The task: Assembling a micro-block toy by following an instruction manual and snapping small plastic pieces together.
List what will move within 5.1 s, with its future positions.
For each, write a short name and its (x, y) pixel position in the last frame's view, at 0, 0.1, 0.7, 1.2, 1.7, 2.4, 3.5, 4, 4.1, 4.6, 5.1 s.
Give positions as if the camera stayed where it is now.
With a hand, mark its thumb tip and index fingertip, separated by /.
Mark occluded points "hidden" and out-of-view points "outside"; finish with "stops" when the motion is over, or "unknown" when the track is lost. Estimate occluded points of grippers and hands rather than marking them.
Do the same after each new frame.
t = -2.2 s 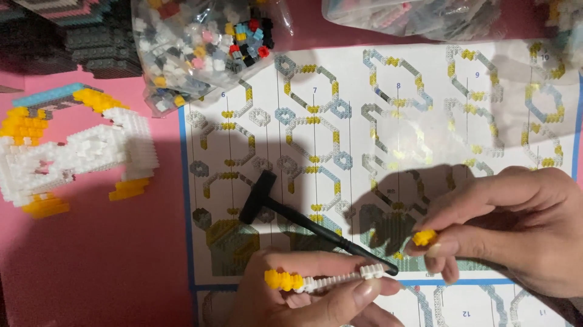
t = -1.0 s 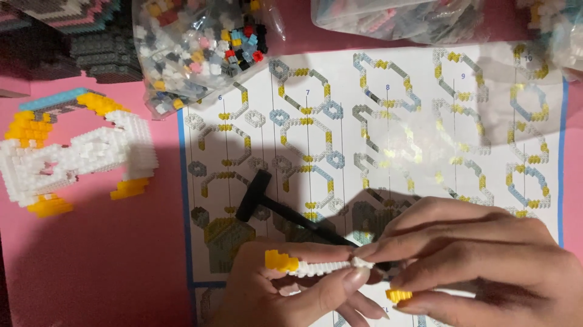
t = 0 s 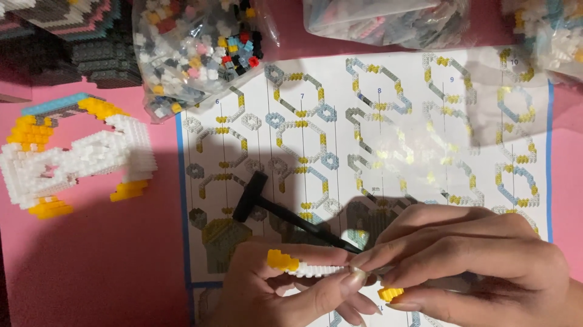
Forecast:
white and yellow micro-block strip: (312, 270) (315, 268) (306, 260) (313, 264) (313, 263) (316, 264) (321, 209) (309, 222) (310, 221) (296, 231) (305, 233)
small yellow micro-block: (391, 293) (388, 293) (401, 239) (372, 248) (370, 250) (368, 249) (378, 183) (367, 209) (367, 210) (361, 213) (368, 217)
left hand: (357, 275)/(357, 266) (359, 276)/(358, 270) (361, 248)/(370, 250) (362, 247)/(375, 257) (353, 259)/(366, 276) (353, 257)/(369, 277) (377, 206)/(377, 237) (360, 221)/(366, 238) (360, 220)/(371, 229) (373, 215)/(377, 216) (383, 215)/(387, 203)
right hand: (397, 298)/(381, 280) (397, 297)/(380, 281) (404, 274)/(394, 251) (389, 262)/(378, 245) (387, 255)/(376, 245) (383, 247)/(373, 254) (402, 182)/(380, 186) (389, 211)/(367, 213) (389, 212)/(373, 214) (476, 211)/(452, 202) outside

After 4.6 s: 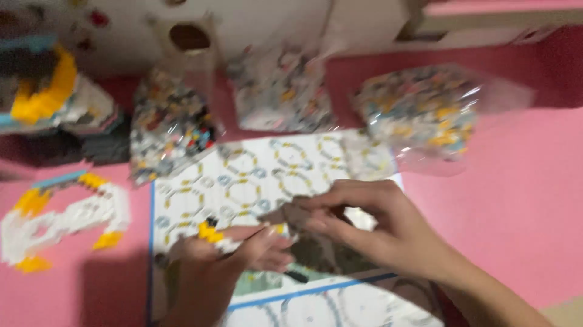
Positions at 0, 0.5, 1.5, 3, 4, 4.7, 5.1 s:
white and yellow micro-block strip: (237, 245) (242, 243) (266, 288) (254, 288) (260, 275) stops
small yellow micro-block: (280, 229) (282, 228) (304, 266) (295, 260) stops
small yellow micro-block: hidden hidden (317, 218) (319, 247) (305, 256) (301, 253) (300, 253)
left hand: (284, 226)/(293, 232) (287, 223)/(296, 221) (303, 274)/(312, 267) (286, 268)/(295, 263) (287, 259)/(303, 262) stops
right hand: (324, 207)/(317, 206) (480, 148)/(486, 159) (319, 230)/(316, 217) (325, 251)/(317, 245) (313, 251)/(303, 248) stops

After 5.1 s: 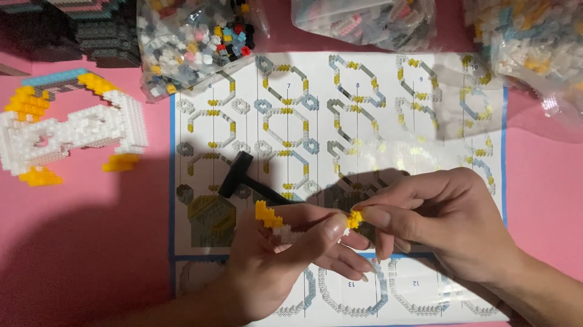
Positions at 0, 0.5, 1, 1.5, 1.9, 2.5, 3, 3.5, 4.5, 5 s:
white and yellow micro-block strip: (299, 236) (298, 239) (304, 253) (307, 270) (307, 268) (310, 263) (316, 275) hidden hidden hidden
small yellow micro-block: (352, 223) (352, 232) (352, 241) (352, 250) (352, 246) (357, 244) (362, 256) (373, 289) hidden hidden
small yellow micro-block: (356, 216) (357, 219) (361, 229) (364, 244) (366, 242) (370, 237) (371, 247) (367, 243) (349, 248) (355, 242)
left hand: (340, 223)/(356, 231) (343, 228)/(362, 225) (352, 243)/(364, 231) (351, 248)/(362, 238) (353, 247)/(355, 239) (356, 251)/(365, 242) (363, 254)/(364, 246) (358, 308)/(372, 286) (362, 281)/(376, 282) unknown
right hand: (373, 216)/(362, 216) (372, 221)/(361, 218) (375, 228)/(364, 221) (363, 251)/(361, 246) (366, 247)/(365, 238) (367, 243)/(369, 238) (370, 250)/(364, 234) (367, 249)/(368, 240) (355, 260)/(350, 240) (370, 245)/(365, 243)

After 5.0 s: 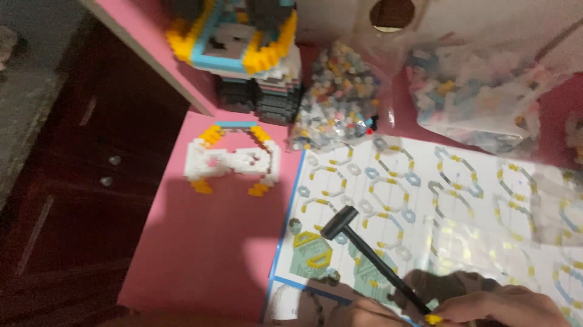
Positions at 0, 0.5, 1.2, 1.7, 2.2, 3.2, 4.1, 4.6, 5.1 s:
white and yellow micro-block strip: hidden (401, 319) (387, 290) (392, 292) (391, 292) (393, 295) stops
small yellow micro-block: hidden (462, 319) (443, 298) (446, 305) stops
small yellow micro-block: (434, 319) (461, 300) (452, 296) (452, 302) stops
right hand: (453, 326)/(442, 324) (472, 302)/(463, 305) (469, 298)/(453, 300) (467, 300)/(453, 311) (466, 302)/(452, 306) (467, 306)/(455, 313) (462, 300)/(453, 315) (468, 301)/(457, 316) (463, 301)/(456, 318)

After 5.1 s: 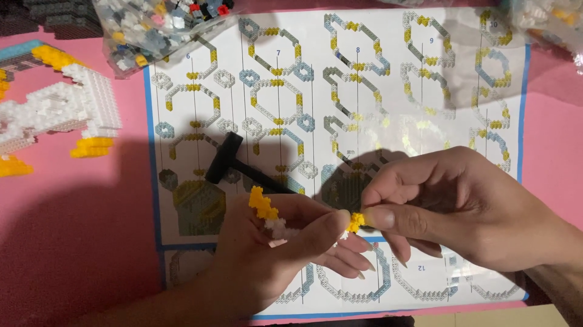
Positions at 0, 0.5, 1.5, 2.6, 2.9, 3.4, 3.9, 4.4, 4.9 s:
white and yellow micro-block strip: (293, 233) (292, 233) (293, 231) (288, 225) (309, 223) (329, 277) (339, 284) (326, 272) (310, 241)
small yellow micro-block: (353, 227) (351, 226) (352, 226) (348, 221) (363, 213) (379, 253) (387, 261) (378, 264) (365, 232)
small yellow micro-block: (358, 219) (356, 218) (356, 220) (356, 216) (373, 207) (396, 250) (405, 258) (400, 264) (380, 230)
left hand: (342, 221)/(356, 232) (340, 220)/(352, 230) (341, 221)/(352, 226) (337, 208)/(352, 248) (353, 228)/(361, 259) (378, 273)/(368, 269) (373, 275)/(356, 273) (361, 277)/(367, 232) unknown
right hand: (370, 215)/(367, 234) (368, 214)/(366, 231) (368, 216)/(370, 235) (372, 214)/(369, 231) (389, 211)/(380, 213) (390, 263)/(385, 261) (390, 283)/(385, 277) (383, 292)/(394, 271) outside

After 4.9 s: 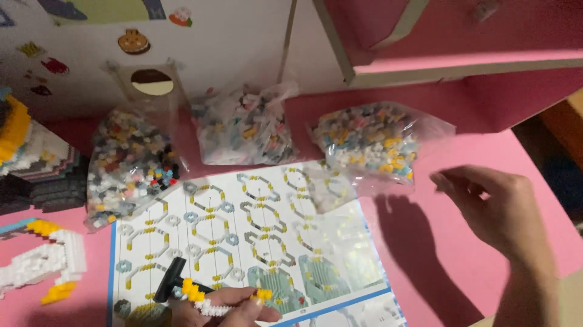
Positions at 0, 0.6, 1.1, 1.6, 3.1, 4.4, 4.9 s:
white and yellow micro-block strip: (236, 326) (225, 308) (234, 316) (236, 319) outside outside outside
small yellow micro-block: (272, 310) (264, 291) (269, 299) (266, 298) (279, 304) (284, 304) (284, 311)
small yellow micro-block: (278, 304) (271, 288) (276, 293) (274, 292) (280, 294) (280, 296) (280, 302)
small yellow micro-block: hidden hidden hidden (296, 262) (286, 302) (288, 292) (302, 252)
right hand: (433, 186)/(430, 195) (425, 140)/(424, 140) (423, 204)/(422, 200) (304, 257)/(306, 276) (288, 308)/(271, 310) (288, 301)/(278, 305) (305, 256)/(293, 257)

